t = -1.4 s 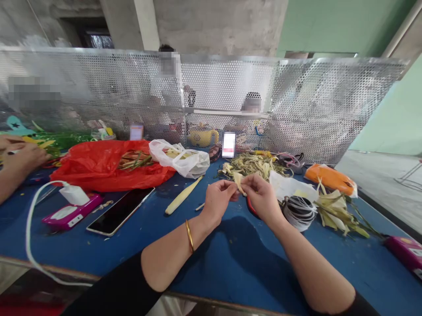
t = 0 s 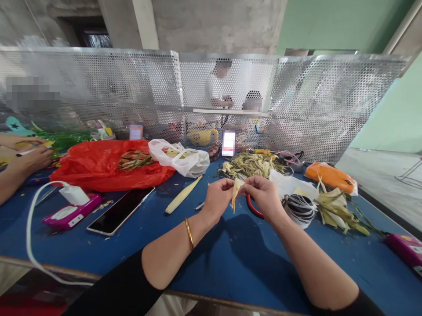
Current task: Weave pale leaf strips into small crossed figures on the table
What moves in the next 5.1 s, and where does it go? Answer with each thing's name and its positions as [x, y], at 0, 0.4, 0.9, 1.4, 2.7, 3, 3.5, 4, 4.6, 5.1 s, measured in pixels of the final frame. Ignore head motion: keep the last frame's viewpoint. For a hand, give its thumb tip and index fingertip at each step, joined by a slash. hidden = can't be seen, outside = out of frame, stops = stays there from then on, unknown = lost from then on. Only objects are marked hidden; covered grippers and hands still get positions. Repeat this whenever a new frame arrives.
folded pale leaf strip: [236, 189] [236, 189] [228, 176] [220, 172] [204, 165] [204, 165] [206, 166] [218, 165] [232, 179] [230, 183]
red and yellow handled scissors: [251, 204] [251, 204] [251, 204] [253, 198] [235, 196] [236, 196] [249, 198] [252, 202] [250, 211] [250, 211]
left hand: [245, 185]/[241, 189] [245, 186]/[240, 191] [236, 182]/[234, 185] [231, 177]/[229, 181] [213, 167]/[214, 166] [213, 167]/[214, 166] [216, 168]/[216, 169] [226, 171]/[225, 173] [240, 184]/[236, 187] [241, 184]/[238, 186]
right hand: [242, 187]/[243, 188] [239, 186]/[243, 188] [249, 191]/[247, 188] [261, 203]/[259, 195] [228, 197]/[228, 191] [227, 196]/[227, 192] [250, 193]/[255, 190] [255, 200]/[257, 201] [243, 186]/[237, 186] [243, 184]/[238, 188]

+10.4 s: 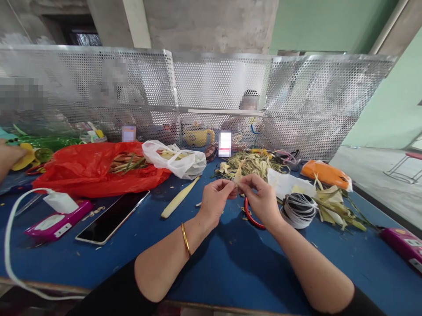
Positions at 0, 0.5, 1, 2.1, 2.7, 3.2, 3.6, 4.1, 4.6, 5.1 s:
folded pale leaf strip: [238, 177] [236, 178] [239, 179] [231, 179] [224, 171] [216, 163] [213, 163] [219, 167] stops
red and yellow handled scissors: [249, 209] [249, 209] [249, 209] [251, 202] [258, 193] [246, 189] [241, 195] [243, 197] [243, 198] [249, 197]
left hand: [237, 184]/[237, 188] [236, 183]/[234, 185] [237, 183]/[237, 185] [229, 179]/[227, 181] [224, 174]/[223, 176] [213, 166]/[211, 168] [212, 166]/[209, 167] [217, 170]/[214, 170] [215, 171]/[214, 170] [219, 171]/[218, 172]
right hand: [240, 184]/[240, 187] [240, 185]/[238, 189] [239, 183]/[242, 183] [252, 200]/[251, 195] [252, 197]/[248, 189] [239, 196]/[240, 182] [236, 204]/[236, 188] [236, 202]/[235, 188] [235, 201]/[234, 192] [250, 195]/[253, 189]

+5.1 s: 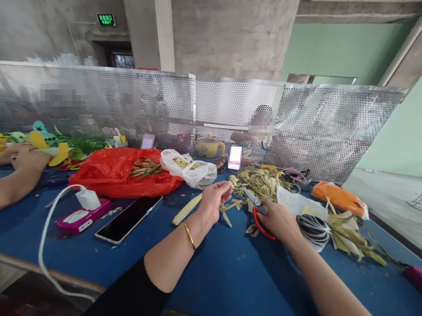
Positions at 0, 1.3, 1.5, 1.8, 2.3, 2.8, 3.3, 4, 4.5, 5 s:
folded pale leaf strip: [233, 181] [251, 209] [252, 215] [251, 219] [252, 216] [259, 221] [258, 222] [263, 234] [267, 259] [265, 253]
red and yellow handled scissors: [258, 213] [263, 221] stops
left hand: [231, 184]/[230, 185] [251, 208]/[254, 209] [255, 214]/[255, 216] [259, 214]/[253, 224] [255, 217]/[253, 222] [266, 222]/[259, 229] [265, 221]/[258, 229] [268, 233]/[261, 238] [277, 264]/[262, 259] [275, 256]/[261, 254]
right hand: [259, 211]/[262, 206] [250, 211]/[255, 215] [255, 221]/[256, 224] [256, 222]/[259, 226] [268, 210]/[265, 211] [283, 239]/[285, 244] [297, 226]/[290, 227] [256, 284]/[256, 290] [301, 228]/[292, 226] [288, 178]/[285, 174]

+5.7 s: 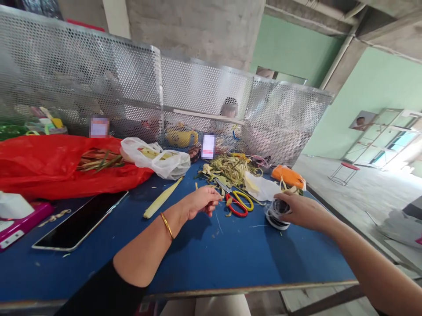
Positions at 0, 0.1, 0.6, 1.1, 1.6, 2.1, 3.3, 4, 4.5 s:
folded pale leaf strip: [222, 197] [222, 196] [223, 194] [222, 197] [223, 198] [226, 198] [204, 168] [204, 168] [211, 180]
red and yellow handled scissors: [235, 200] [235, 200] [234, 201] [269, 230] [291, 249] [275, 230] [262, 210] [242, 181] [244, 212]
black and white thread spool: [278, 214] [286, 210] [286, 205] stops
left hand: [228, 196]/[218, 199] [228, 197]/[218, 199] [227, 194]/[221, 197] [226, 191]/[219, 195] [227, 193]/[221, 196] [231, 197]/[224, 200] [207, 172]/[201, 176] [208, 173]/[202, 177] [214, 179]/[209, 184]
right hand: [281, 212]/[273, 200] [291, 214]/[273, 198] [240, 203]/[239, 201] [269, 235]/[264, 221] [288, 234]/[278, 244] [264, 226]/[264, 227] [258, 208]/[253, 209] [235, 180]/[239, 186] [246, 211]/[248, 208]

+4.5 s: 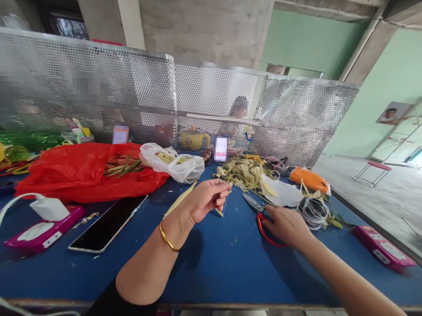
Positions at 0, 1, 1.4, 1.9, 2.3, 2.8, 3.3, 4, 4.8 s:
folded pale leaf strip: [229, 186] [242, 203] [243, 206] [248, 196] [246, 199] [246, 199] [241, 198] [242, 201] [242, 202]
red and yellow handled scissors: [264, 219] [275, 227] stops
crossed leaf strip figure: [218, 210] [218, 210] [218, 210] [217, 201] [234, 200] [241, 206] [240, 199] stops
left hand: [233, 185]/[228, 191] [243, 202]/[242, 205] [243, 204]/[241, 206] [216, 193]/[209, 201] [232, 199]/[232, 199] [243, 200]/[241, 205] [240, 197]/[243, 196] [244, 199]/[244, 198] [245, 204]/[246, 203]
right hand: [266, 218]/[267, 215] [245, 201]/[242, 202] [243, 204]/[244, 206] [249, 196]/[251, 199] [247, 197]/[248, 202] [248, 197]/[250, 201] [244, 198]/[244, 200] [245, 199]/[246, 200] [244, 200]/[246, 205]

